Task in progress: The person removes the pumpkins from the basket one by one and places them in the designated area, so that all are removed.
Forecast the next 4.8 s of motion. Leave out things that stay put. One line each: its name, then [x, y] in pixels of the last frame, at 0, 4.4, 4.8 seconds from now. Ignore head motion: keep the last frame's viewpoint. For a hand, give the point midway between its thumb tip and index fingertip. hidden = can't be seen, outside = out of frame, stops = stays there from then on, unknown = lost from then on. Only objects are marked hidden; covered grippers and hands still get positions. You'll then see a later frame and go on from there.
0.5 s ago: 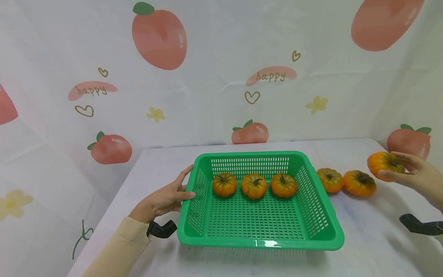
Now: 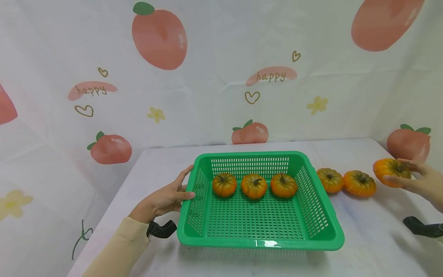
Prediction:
small orange pumpkin: [392, 172] [393, 183] [392, 183]
right hand: [400, 168] [261, 150] unknown

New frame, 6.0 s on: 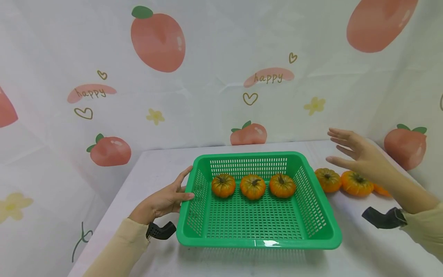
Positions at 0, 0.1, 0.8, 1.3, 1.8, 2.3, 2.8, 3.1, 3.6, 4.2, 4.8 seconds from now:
small orange pumpkin: [282, 186] [282, 186] [282, 186] [282, 186] [282, 186] [282, 186] [282, 186] [281, 187] [278, 194] [277, 200] [276, 207]
right hand: [330, 144] [323, 147] [286, 166] [281, 172] [278, 177] [277, 177] [276, 179] [276, 180] [275, 188] [273, 197] [268, 206]

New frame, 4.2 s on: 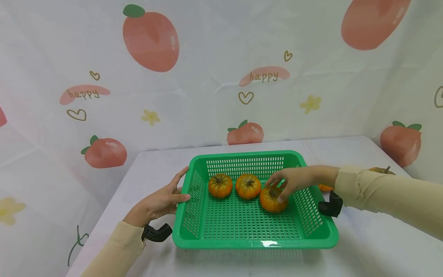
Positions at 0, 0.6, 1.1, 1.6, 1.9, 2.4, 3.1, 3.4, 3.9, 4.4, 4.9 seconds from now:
small orange pumpkin: [274, 199] [273, 206] [268, 208] [265, 209] [263, 211] [262, 212] [264, 199] [269, 190] [278, 176] [292, 164] [308, 158]
right hand: [270, 196] [266, 205] [263, 209] [260, 211] [258, 212] [257, 212] [260, 199] [264, 191] [275, 176] [288, 163] [307, 156]

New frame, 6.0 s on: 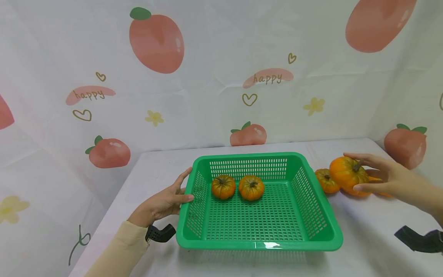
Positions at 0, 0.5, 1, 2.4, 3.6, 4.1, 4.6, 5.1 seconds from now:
small orange pumpkin: [348, 175] [353, 190] [347, 205] [343, 213] [343, 214] [344, 214] [346, 221] [346, 221]
right hand: [350, 171] [352, 187] [345, 204] [342, 211] [341, 211] [342, 211] [343, 203] [343, 183]

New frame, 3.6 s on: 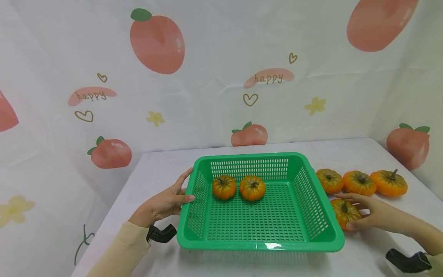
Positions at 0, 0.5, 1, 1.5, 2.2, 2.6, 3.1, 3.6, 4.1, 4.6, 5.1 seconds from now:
right hand: [342, 212] [343, 211] [344, 203] [345, 183] [327, 156] [301, 154] [267, 162] [248, 173] [242, 178] [242, 183] [243, 190]

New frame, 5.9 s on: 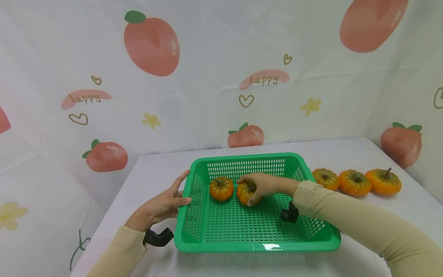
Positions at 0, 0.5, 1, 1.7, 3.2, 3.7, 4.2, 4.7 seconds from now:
small orange pumpkin: [248, 194] [247, 188] [248, 180] [272, 165] [341, 176] [359, 185] [373, 196] [378, 206]
right hand: [240, 195] [239, 190] [240, 182] [263, 166] [336, 171] [352, 179] [368, 189] [373, 199]

